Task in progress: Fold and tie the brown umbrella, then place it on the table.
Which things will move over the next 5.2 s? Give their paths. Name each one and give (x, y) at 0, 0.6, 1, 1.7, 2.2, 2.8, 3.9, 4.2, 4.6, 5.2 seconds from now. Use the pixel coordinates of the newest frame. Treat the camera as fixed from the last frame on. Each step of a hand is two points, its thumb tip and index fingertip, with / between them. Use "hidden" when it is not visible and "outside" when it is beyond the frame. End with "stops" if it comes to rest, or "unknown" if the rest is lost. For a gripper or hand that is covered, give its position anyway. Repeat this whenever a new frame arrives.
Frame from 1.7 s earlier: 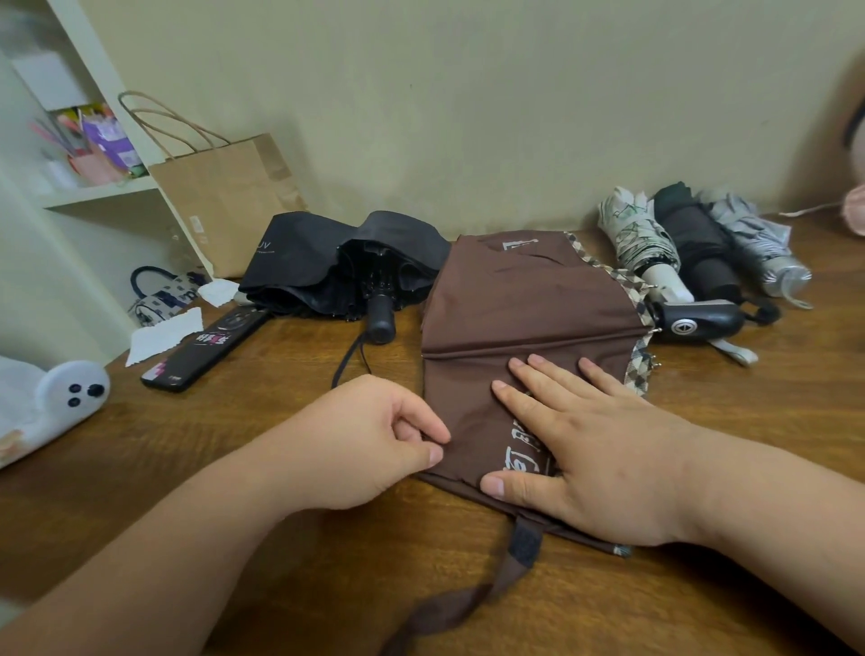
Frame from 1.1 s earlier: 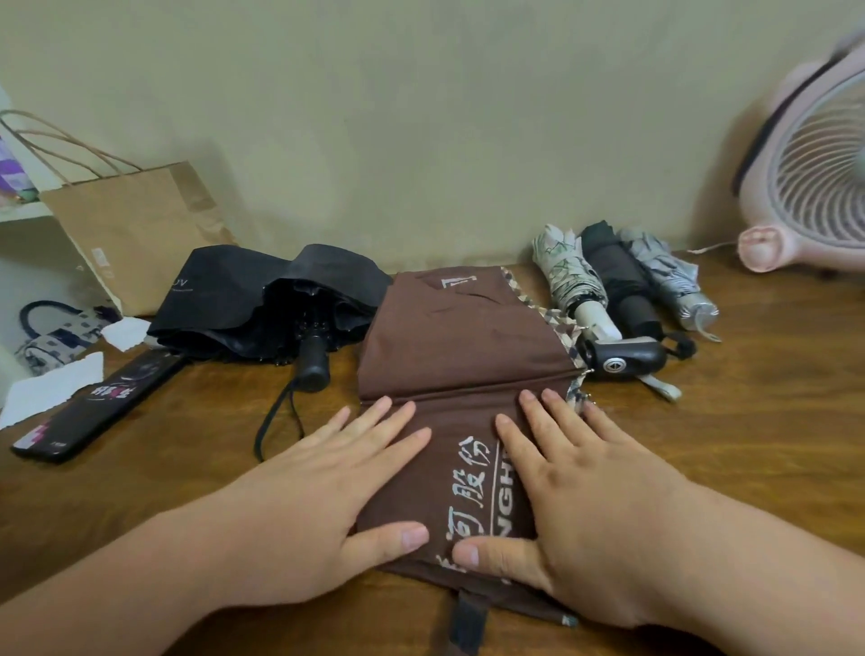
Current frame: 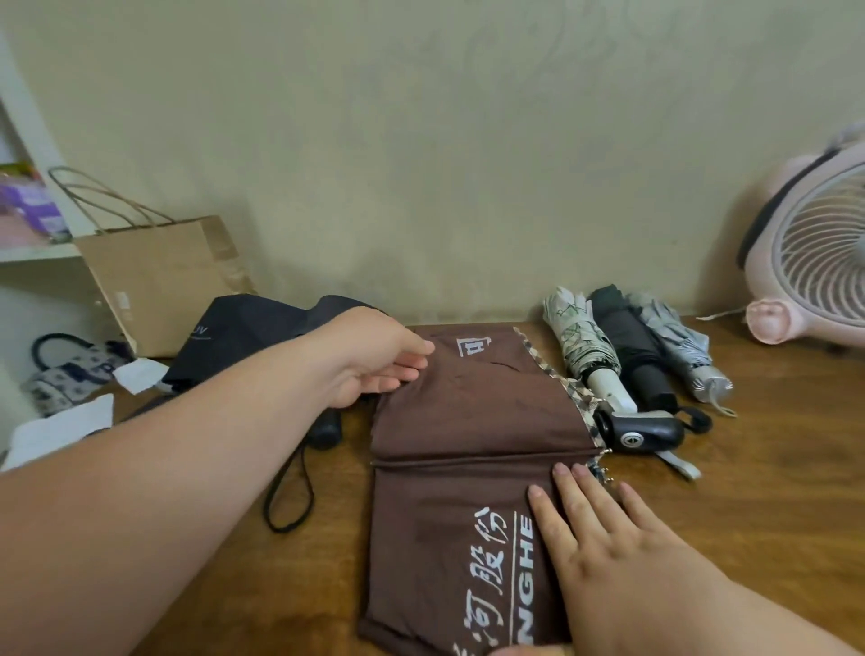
brown folding umbrella with plaid trim: (480, 464) (484, 468) (495, 470) (487, 506) (485, 500) (484, 506) (476, 487) (485, 484) (483, 478) (474, 470)
left hand: (433, 345)/(420, 341) (426, 358)/(427, 337) (419, 540)/(419, 471) (431, 576)/(431, 544) (404, 590)/(414, 543) (397, 607)/(422, 574) (498, 591)/(516, 521) (503, 608)/(517, 511) (495, 607)/(500, 495) (495, 629)/(474, 479)
right hand: (535, 504)/(546, 413) outside/(529, 479) outside/(516, 501) (589, 536)/(591, 493) outside/(546, 644) outside/(527, 638) (501, 538)/(489, 522) (509, 555)/(518, 527) (561, 604)/(557, 533) (479, 531)/(519, 508)

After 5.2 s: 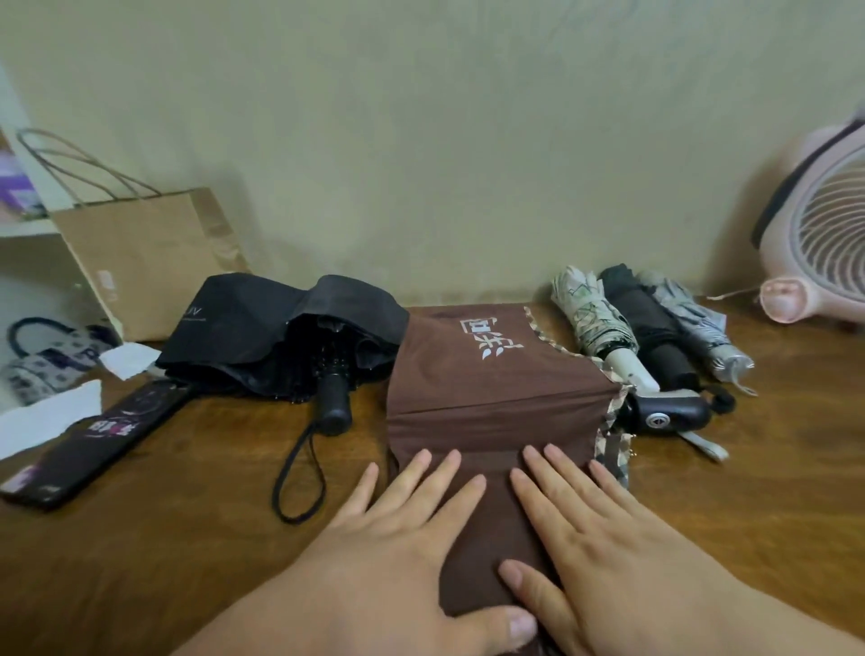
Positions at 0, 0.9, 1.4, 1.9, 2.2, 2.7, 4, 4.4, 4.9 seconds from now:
brown folding umbrella with plaid trim: (497, 453) (498, 451) (502, 451) (504, 456) (506, 456) (509, 463) (508, 467) (503, 465) (499, 457)
left hand: (533, 618)/(497, 463) (431, 324)/(423, 313) (381, 377)/(393, 346) (432, 475)/(393, 406) (454, 508)/(450, 440) (454, 523)/(453, 497) (417, 531)/(414, 519) (416, 527)/(444, 467) (486, 506)/(496, 467)
right hand: (508, 516)/(540, 491) (506, 523)/(544, 486) (506, 528)/(552, 486) (514, 560)/(520, 479) (525, 582)/(529, 507) (583, 485)/(634, 469) (554, 568)/(535, 525) (562, 561)/(492, 544) (531, 558)/(525, 556)

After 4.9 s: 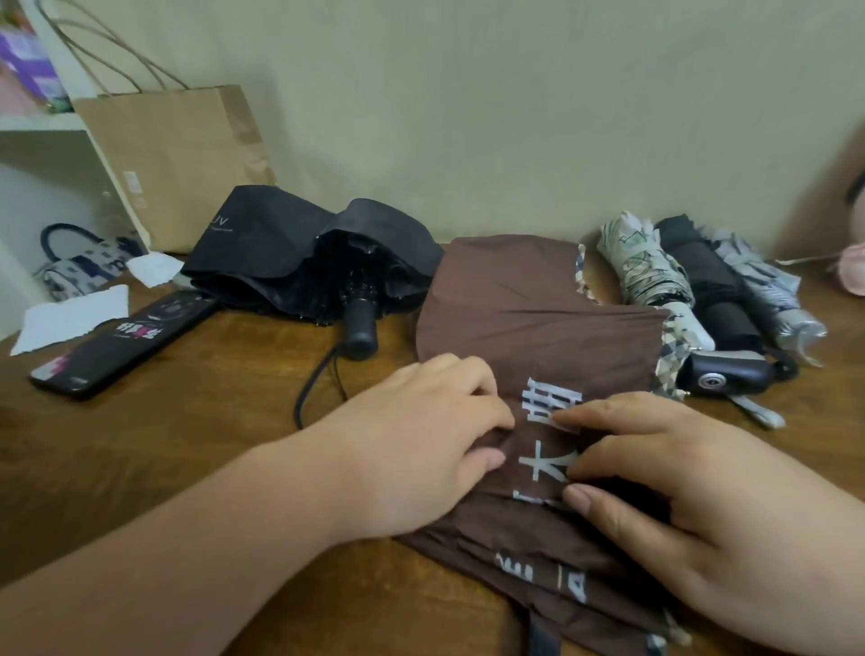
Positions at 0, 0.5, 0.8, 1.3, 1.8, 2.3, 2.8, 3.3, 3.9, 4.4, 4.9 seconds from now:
brown folding umbrella with plaid trim: (541, 392) (539, 381) (542, 381) (537, 377) (540, 381) (514, 364) (529, 390) (527, 392) (531, 396) (543, 391) (570, 384)
left hand: (520, 441)/(532, 405) (536, 462)/(540, 403) (551, 476)/(567, 391) (554, 507)/(604, 471) (548, 510)/(589, 482) (567, 521)/(592, 480) (519, 521)/(554, 475) (457, 347)/(429, 323) (455, 404)/(475, 394) (505, 417)/(514, 333) (594, 399)/(562, 312)
right hand: (572, 494)/(560, 493) (562, 457)/(555, 436) (570, 466)/(570, 450) (635, 197)/(630, 200) (587, 224)/(586, 228) (585, 203)/(595, 183) (596, 458)/(592, 437) (611, 452)/(607, 420) (603, 473)/(600, 455) (604, 475)/(594, 471) (625, 473)/(625, 487)

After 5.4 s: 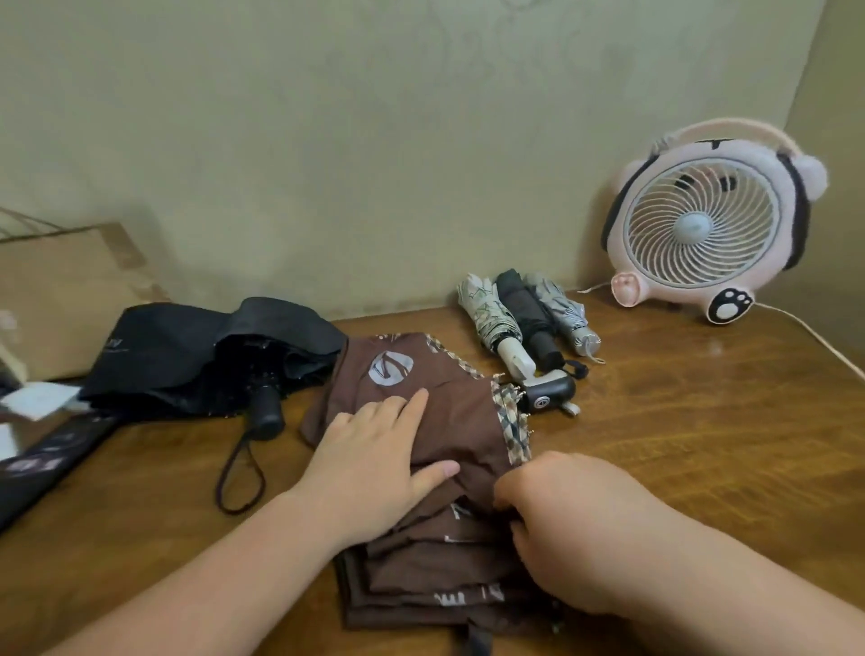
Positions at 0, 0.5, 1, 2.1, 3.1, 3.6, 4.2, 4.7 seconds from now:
brown folding umbrella with plaid trim: (435, 446) (426, 457) (426, 462) (443, 447) (428, 450) (439, 445) (432, 453) (428, 451)
left hand: (458, 457)/(426, 378) (462, 521)/(424, 395) (426, 467)/(450, 453) (431, 455)/(402, 435) (402, 481)/(439, 407) (484, 561)/(465, 433) (532, 613)/(538, 491) outside/(475, 653)
right hand: (518, 518)/(498, 515) (412, 430)/(407, 395) (435, 444)/(426, 440) (456, 442)/(487, 446) (437, 515)/(427, 386) (464, 550)/(448, 377) (407, 415)/(401, 358) (393, 500)/(387, 403)

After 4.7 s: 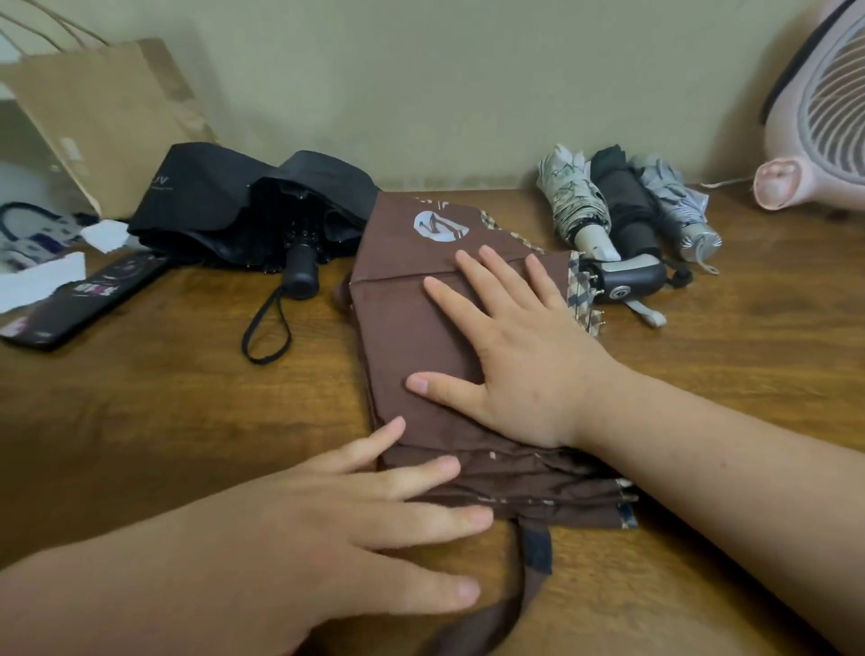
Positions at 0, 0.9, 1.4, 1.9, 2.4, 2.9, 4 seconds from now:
brown folding umbrella with plaid trim: (466, 331) (455, 337) (458, 331) (460, 338) (463, 335) (460, 332) (461, 315)
left hand: (419, 572)/(478, 546) (371, 411)/(370, 411) (391, 413)/(392, 420) (380, 422)/(359, 453) (414, 365)/(425, 346) (398, 304)/(367, 338) (366, 171)/(347, 128)
right hand: (414, 374)/(428, 271) (407, 385)/(456, 260) (407, 382)/(456, 258) (406, 384)/(453, 258) (403, 413)/(448, 257) (407, 412)/(449, 253) (403, 404)/(459, 242)

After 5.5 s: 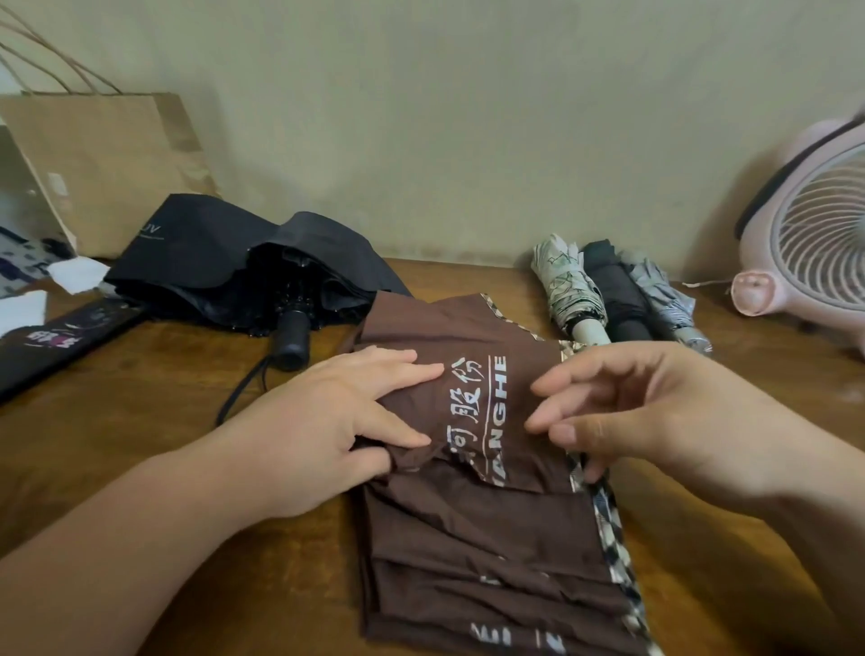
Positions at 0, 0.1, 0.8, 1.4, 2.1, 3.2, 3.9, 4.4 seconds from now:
brown folding umbrella with plaid trim: (480, 446) (479, 448) (475, 454) (473, 451) (458, 453) (459, 435) (458, 427) (462, 427)
left hand: (395, 455)/(447, 448) (396, 462)/(443, 462) (414, 480)/(414, 507) (445, 480)/(491, 453) (336, 437)/(325, 432) (389, 312)/(377, 315) (402, 274)/(401, 266) (403, 271)/(393, 228)
right hand: (562, 449)/(539, 411) (552, 485)/(532, 453) (525, 490)/(518, 475) (510, 409)/(525, 422) (440, 503)/(453, 338) (439, 517)/(466, 327) (433, 510)/(485, 327) (436, 483)/(533, 416)

